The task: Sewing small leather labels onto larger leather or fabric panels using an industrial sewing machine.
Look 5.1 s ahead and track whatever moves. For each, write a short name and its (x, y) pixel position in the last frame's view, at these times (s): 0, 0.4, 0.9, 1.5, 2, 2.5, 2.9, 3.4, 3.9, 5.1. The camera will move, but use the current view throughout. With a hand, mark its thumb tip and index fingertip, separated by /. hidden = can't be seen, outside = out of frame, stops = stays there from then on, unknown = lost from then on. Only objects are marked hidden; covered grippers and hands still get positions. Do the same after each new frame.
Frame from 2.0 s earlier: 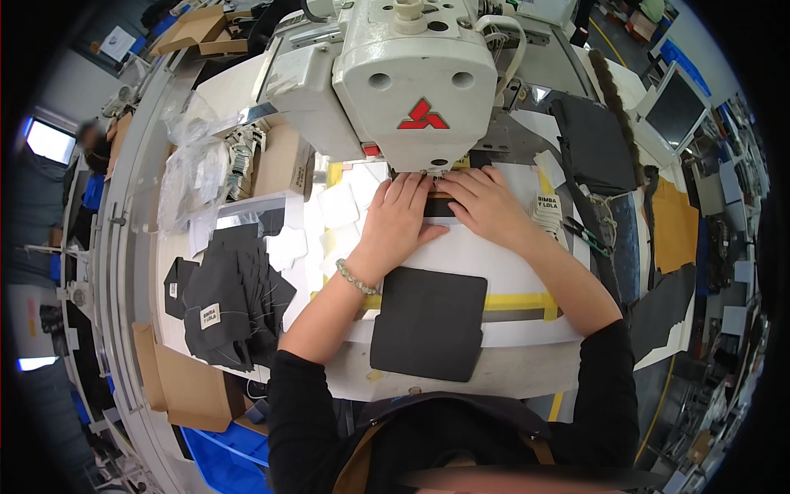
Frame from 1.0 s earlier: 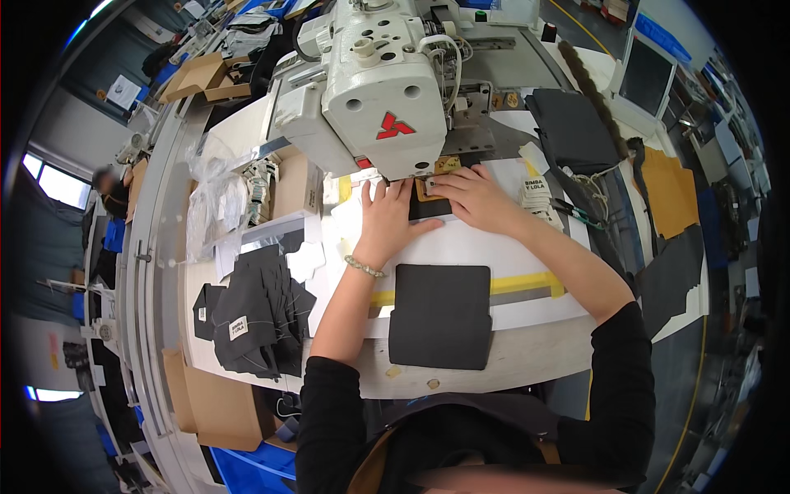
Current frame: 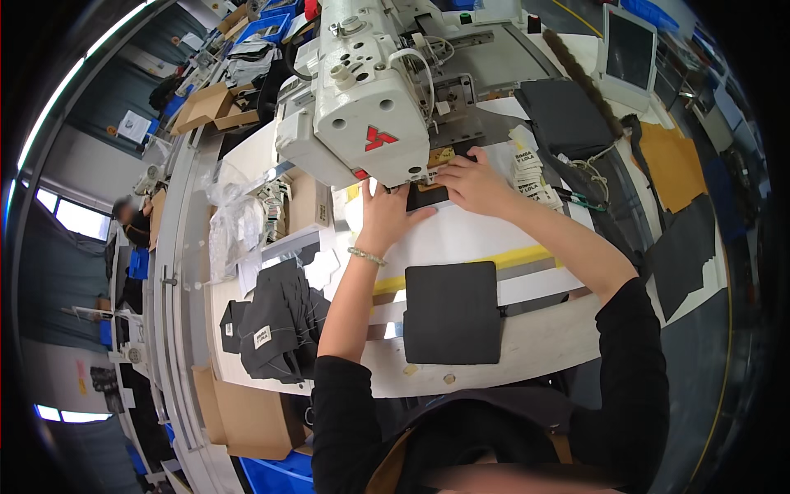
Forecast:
black fabric panel: (428, 196) (431, 197) (424, 209) (424, 212) (445, 202) (446, 203) (445, 201) (440, 189) (440, 191) (451, 199)
cream brand label: (434, 177) (432, 177) (410, 189) (404, 188) (406, 190) (413, 186) (417, 186) stops
left hand: (435, 210)/(404, 182) (436, 214)/(404, 181) (424, 225)/(408, 193) (428, 224)/(428, 199) (417, 211)/(424, 201) (414, 211)/(423, 202) (412, 211)/(422, 202) (405, 199)/(416, 188) (396, 211)/(387, 194) (414, 213)/(414, 210)
right hand: (452, 191)/(441, 181) (459, 200)/(446, 185) (444, 217)/(438, 205) (444, 220)/(438, 208) (513, 222)/(508, 217) (542, 203)/(540, 198) (544, 202)/(543, 196) (542, 203)/(542, 201) (539, 206)/(539, 203) (482, 198)/(475, 186)

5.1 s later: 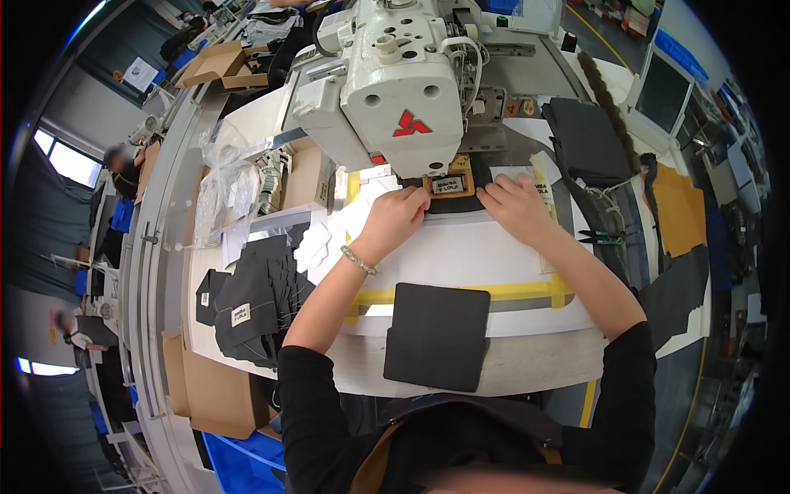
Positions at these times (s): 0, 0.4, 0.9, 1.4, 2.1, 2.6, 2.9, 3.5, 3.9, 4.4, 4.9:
black fabric panel: (459, 201) (465, 207) (450, 257) (443, 259) (436, 279) (440, 281) (442, 277) (409, 257) (237, 301) (248, 308) (248, 308)
cream brand label: (448, 185) (451, 190) (470, 274) (465, 281) (455, 293) (460, 294) (448, 290) (412, 255) (232, 303) (235, 323) (235, 323)
green thread snips: (601, 237) (601, 237) (601, 237) (607, 232) (551, 216) (459, 235) (477, 222) (598, 205) (601, 204) (611, 215) (617, 215)
white backing patch: hidden hidden hidden hidden hidden hidden hidden hidden hidden (362, 244) (364, 228)
left hand: (418, 209)/(419, 205) (423, 223)/(426, 219) (462, 320)/(474, 310) (449, 317)/(460, 300) (466, 329)/(479, 318) (467, 331)/(483, 319) (421, 294)/(423, 277) (379, 256)/(387, 233) (203, 323)/(202, 312) (221, 311)/(225, 299) (363, 247)/(359, 230)
right hand: (490, 206)/(486, 192) (500, 220)/(494, 214) (527, 276)/(529, 257) (603, 234)/(604, 224) (570, 217)/(555, 186) (483, 231)/(458, 220) (509, 221)/(484, 207) (600, 214)/(600, 191) (608, 208)/(607, 186) (612, 219)/(618, 199) (626, 230)/(627, 216)

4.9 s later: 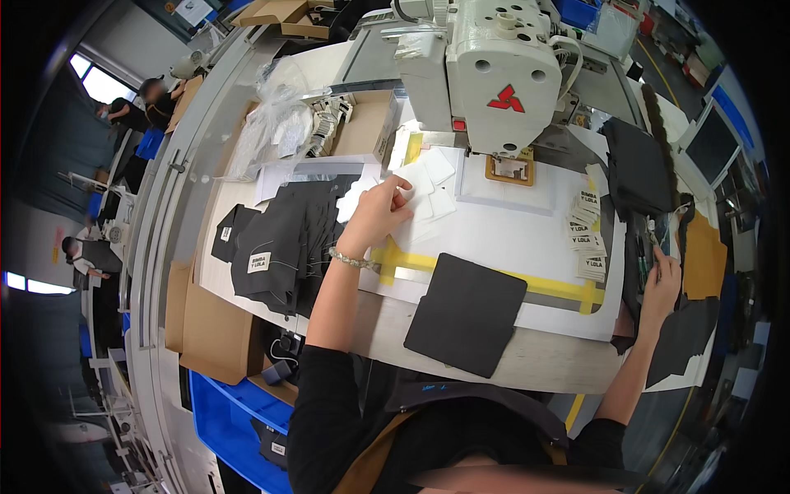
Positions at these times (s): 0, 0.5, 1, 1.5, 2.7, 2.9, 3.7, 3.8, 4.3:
green thread snips: (650, 243) (647, 256) (643, 270) stops
white backing patch: (413, 193) (425, 196) (527, 195) (510, 184) (509, 170) stops
black fabric panel: (467, 314) (467, 314) (467, 314) (467, 314) (471, 318) (469, 320) (544, 222) (571, 201) (572, 208)
left hand: (407, 211)/(406, 194) (418, 198)/(415, 195) (516, 201)/(517, 197) (502, 217)/(510, 199) (484, 291)/(498, 272) (484, 291)/(494, 278) (529, 254)/(543, 203) (533, 266)/(550, 212) (536, 238)/(550, 215)
right hand: (654, 260)/(658, 247) (627, 232)/(630, 217) (538, 204)/(541, 199) (522, 233)/(523, 203) (521, 310)/(526, 285) (518, 315)/(524, 293) (566, 238)/(573, 196) (584, 216)/(597, 178) (586, 221)/(595, 182)

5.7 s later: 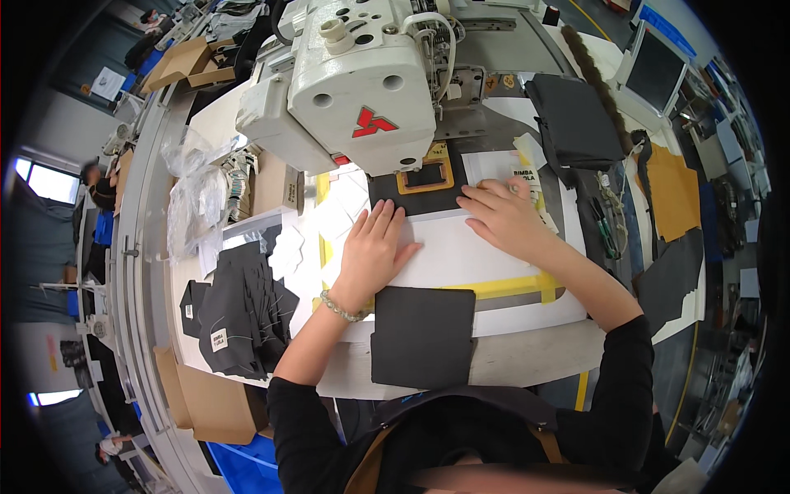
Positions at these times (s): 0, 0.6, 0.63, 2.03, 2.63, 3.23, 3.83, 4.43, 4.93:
cream brand label: hidden hidden hidden (525, 175) (525, 175) (525, 175) (522, 174) (523, 169) (445, 216)
left hand: (415, 243)/(399, 209) (422, 244)/(412, 206) (422, 244)/(411, 206) (399, 237)/(381, 219) (397, 236)/(385, 217) (397, 237)/(389, 215) (394, 234)/(388, 213) (398, 236)/(393, 218) (433, 218)/(429, 212)
right hand: (471, 224)/(464, 202) (473, 220)/(473, 206) (472, 221)/(472, 206) (488, 214)/(485, 209) (486, 219)/(478, 206) (484, 221)/(474, 204) (538, 189)/(529, 165) (530, 181)/(522, 164) (457, 213)/(455, 194)

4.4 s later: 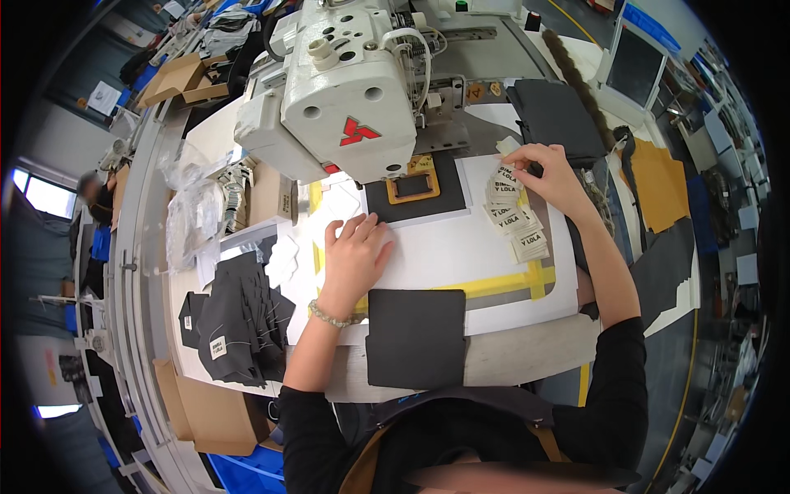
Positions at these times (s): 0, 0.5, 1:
cream brand label: (506, 172) (432, 220) (422, 199)
left hand: (389, 241)/(383, 224) (421, 222)/(417, 217) (401, 205)/(406, 188)
right hand: (514, 182)/(505, 166) (443, 216)/(441, 198) (430, 187)/(428, 184)

